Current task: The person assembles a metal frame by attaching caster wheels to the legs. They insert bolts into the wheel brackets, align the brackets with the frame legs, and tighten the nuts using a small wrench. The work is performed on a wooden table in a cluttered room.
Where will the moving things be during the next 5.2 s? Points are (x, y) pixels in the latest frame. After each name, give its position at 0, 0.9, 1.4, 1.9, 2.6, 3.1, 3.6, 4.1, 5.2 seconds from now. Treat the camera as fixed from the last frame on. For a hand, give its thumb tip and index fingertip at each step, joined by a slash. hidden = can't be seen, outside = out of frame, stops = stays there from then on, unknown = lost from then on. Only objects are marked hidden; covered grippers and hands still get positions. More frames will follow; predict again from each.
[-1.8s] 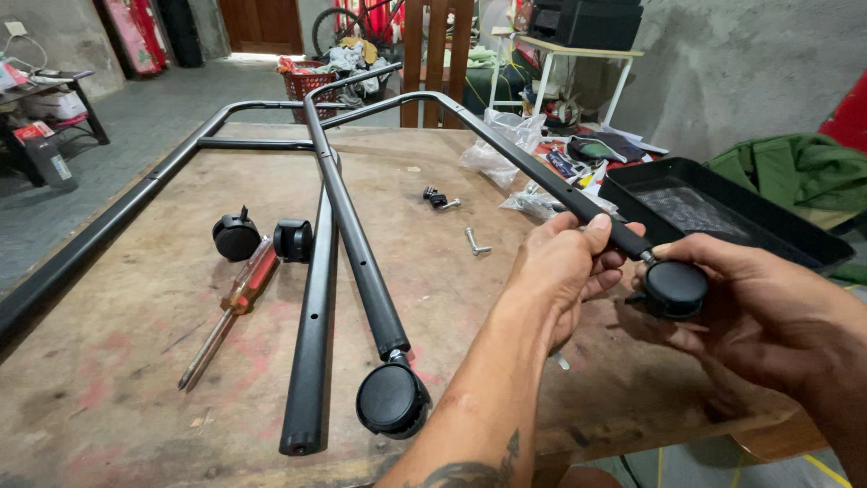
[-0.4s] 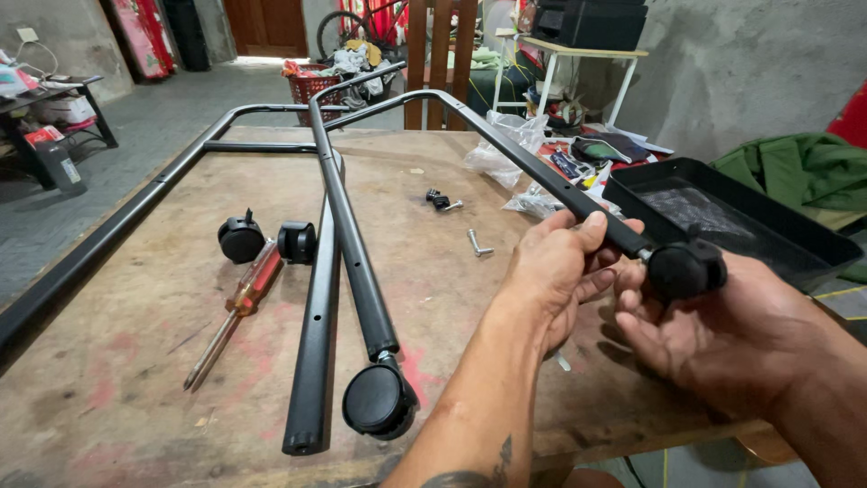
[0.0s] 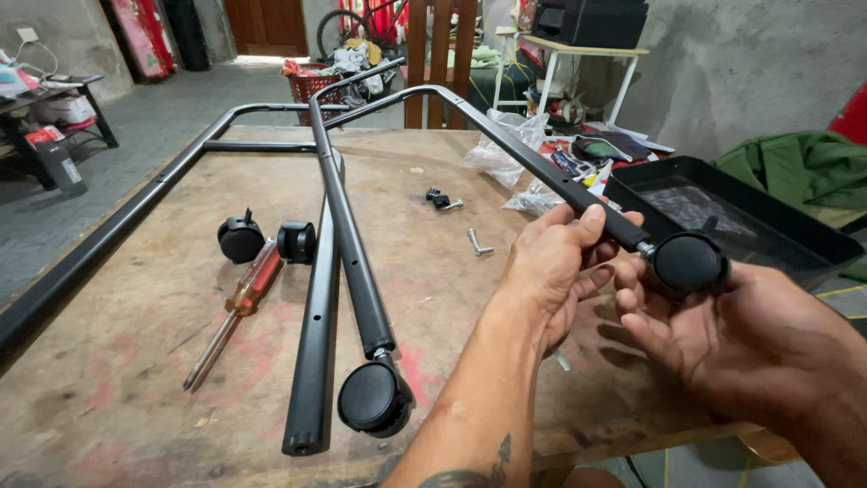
black metal tube frame: (522, 153) (522, 153) (522, 151) (523, 150) (532, 143) (524, 151) (523, 152) (517, 155) (506, 36)
black caster wheel: (687, 263) (672, 273) (675, 280) (682, 267) (691, 249) (678, 268) (688, 269) (658, 283) (677, 207)
left hand: (601, 205)/(619, 207) (605, 207)/(618, 207) (604, 203)/(620, 205) (606, 206)/(617, 207) (605, 192)/(624, 197) (610, 201)/(621, 206) (608, 200)/(619, 206) (604, 203)/(619, 206) (566, 62)/(581, 79)
right hand: (682, 250)/(630, 257) (666, 234)/(646, 259) (672, 219)/(676, 252) (674, 236)/(656, 250) (693, 218)/(642, 233) (663, 233)/(660, 245) (645, 263)/(685, 254) (652, 240)/(654, 257) (677, 166)/(625, 178)

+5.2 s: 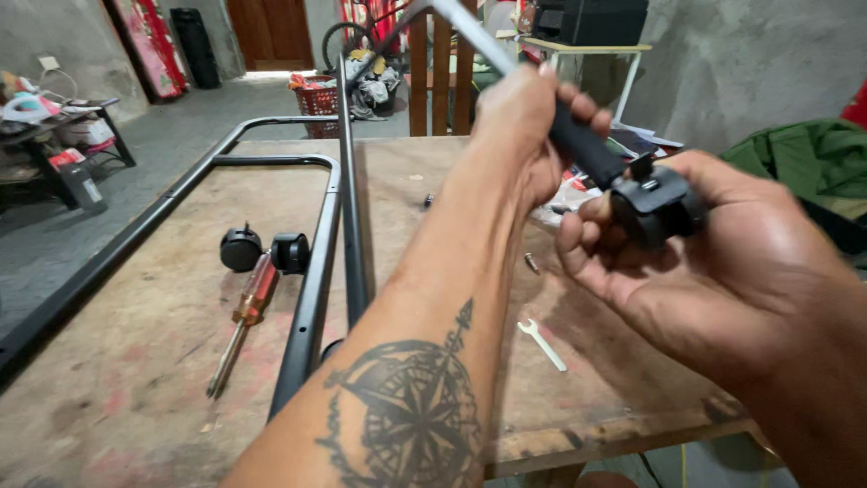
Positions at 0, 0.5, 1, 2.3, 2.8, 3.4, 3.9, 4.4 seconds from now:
black metal tube frame: (488, 47) outside outside outside outside outside outside outside
black caster wheel: (656, 206) (525, 214) (461, 234) (440, 180) (435, 179) (458, 144) (487, 173) (495, 171)
left hand: (547, 69)/(562, 85) outside outside outside outside outside outside outside
right hand: (652, 167)/(605, 181) (548, 150)/(531, 162) (484, 184)/(459, 192) (428, 178)/(419, 157) (474, 144)/(414, 176) (402, 158)/(417, 142) (407, 152)/(447, 169) (395, 143)/(460, 160)

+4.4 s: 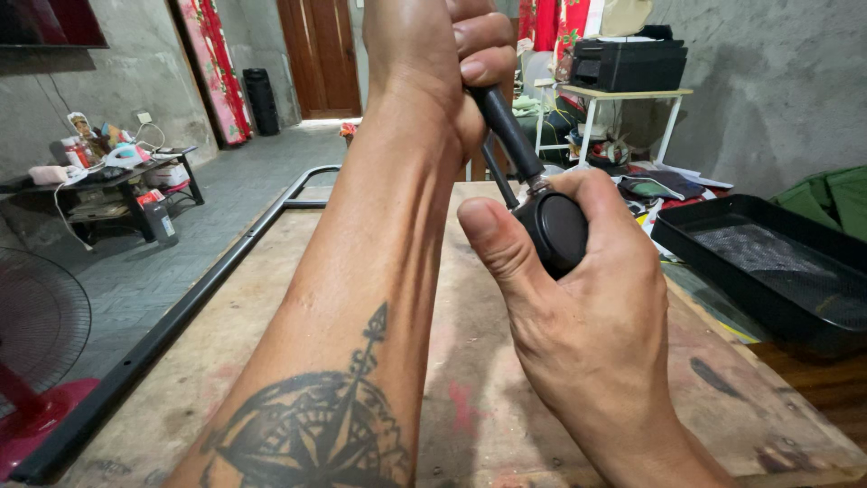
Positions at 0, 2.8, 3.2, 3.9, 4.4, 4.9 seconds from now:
black metal tube frame: (461, 54) (440, 56) (457, 57) (457, 64) (447, 61) (454, 63)
black caster wheel: (551, 230) (547, 188) (568, 193) (552, 203) (545, 198) (575, 186)
right hand: (473, 209)/(520, 219) (652, 129)/(512, 168) (624, 130)/(519, 189) (623, 156)/(504, 189) (635, 183)/(509, 184) (645, 190)/(541, 182)

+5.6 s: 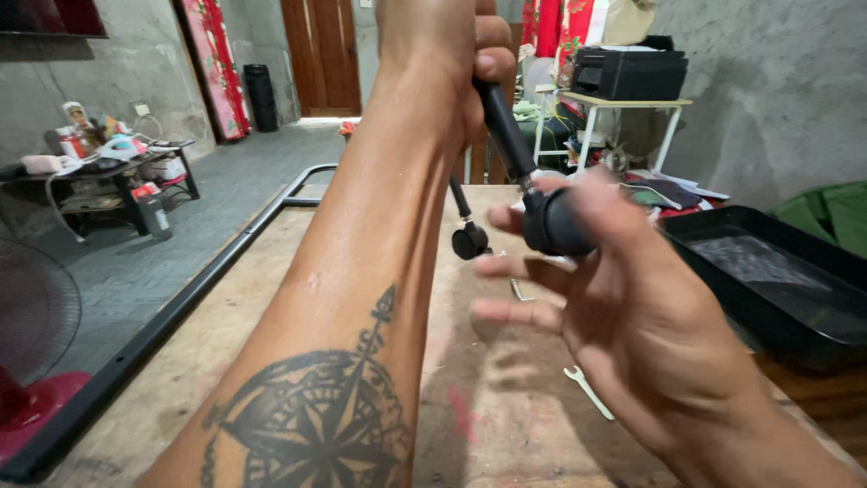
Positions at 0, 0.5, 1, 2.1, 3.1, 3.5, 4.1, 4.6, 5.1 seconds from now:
black metal tube frame: (477, 68) (467, 70) (429, 63) (374, 38) (327, 29) (303, 20) (293, 2) outside outside
black caster wheel: (558, 221) (562, 229) (540, 257) (514, 249) (509, 191) (515, 179) (519, 144) (478, 198) (480, 209)
left hand: outside outside/(448, 12) outside/(431, 37) outside/(378, 28) outside/(326, 20) outside/(323, 48) outside/(321, 18) outside outside
right hand: (605, 189)/(526, 195) (540, 190)/(529, 206) (529, 212)/(520, 227) (502, 218)/(495, 201) (464, 163)/(463, 201) (475, 149)/(477, 160) (487, 110)/(471, 140) (452, 142)/(458, 167) (479, 153)/(444, 187)

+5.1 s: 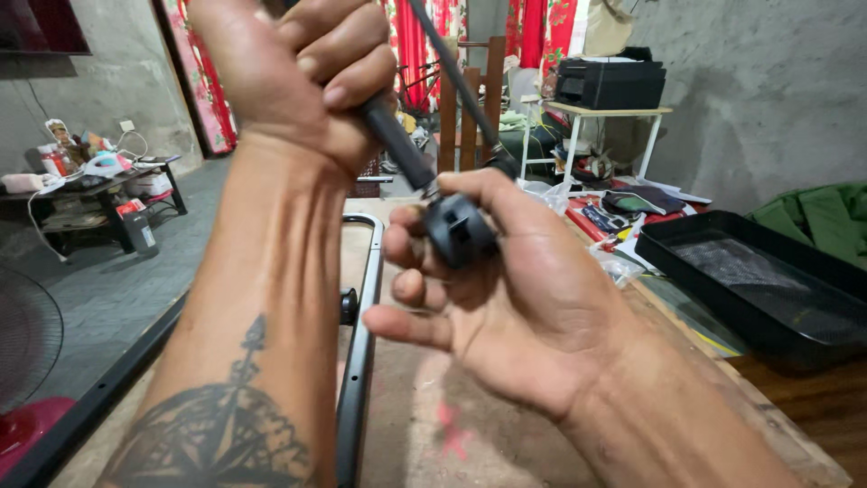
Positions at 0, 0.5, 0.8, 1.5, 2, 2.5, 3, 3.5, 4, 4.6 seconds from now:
black metal tube frame: (298, 20) (352, 33) (282, 30) (267, 50) (294, 50) (360, 56) (323, 87) (301, 66) (356, 122) (398, 252)
black caster wheel: (459, 230) (486, 196) (429, 219) (410, 232) (422, 235) (495, 245) (450, 289) (450, 281) (433, 392) (421, 453)
left hand: outside/(273, 20) outside outside/(274, 21) outside/(233, 45) outside/(253, 47) outside/(352, 31) (293, 25)/(332, 75) outside/(300, 58) (328, 103)/(344, 152) (407, 258)/(419, 283)
right hand: (457, 176)/(422, 210) (435, 203)/(483, 142) (462, 232)/(465, 188) (631, 151)/(631, 155) (618, 153)/(612, 172) (464, 220)/(467, 226) (446, 235)/(426, 262) (524, 212)/(469, 246) (697, 174)/(659, 217) (632, 304)/(622, 305)

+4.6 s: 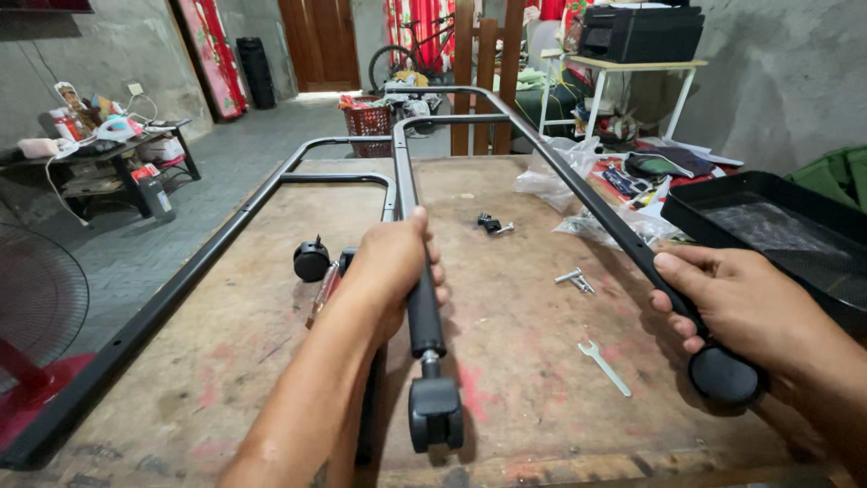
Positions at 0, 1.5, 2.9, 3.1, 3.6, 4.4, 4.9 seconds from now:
black metal tube frame: (409, 203) (422, 279) stops
black metal tube frame: (238, 221) (238, 221) (157, 254) (155, 250) (103, 225) (90, 134) (164, 74)
black caster wheel: (435, 411) (460, 472) stops
black caster wheel: (312, 260) hidden (340, 189) (388, 191) (457, 210) (500, 298) (494, 304)
left hand: (418, 213)/(432, 240) (310, 230)/(310, 231) (150, 304)/(130, 329) (144, 289)/(144, 310) (29, 269)/(50, 287) (215, 175)/(268, 175) (245, 138)/(305, 149)
right hand: (660, 262)/(647, 265) (651, 260)/(660, 242) (339, 187)/(335, 195) (378, 178)/(377, 182) (445, 176)/(435, 191) (499, 269)/(479, 274) (502, 271)/(492, 272)

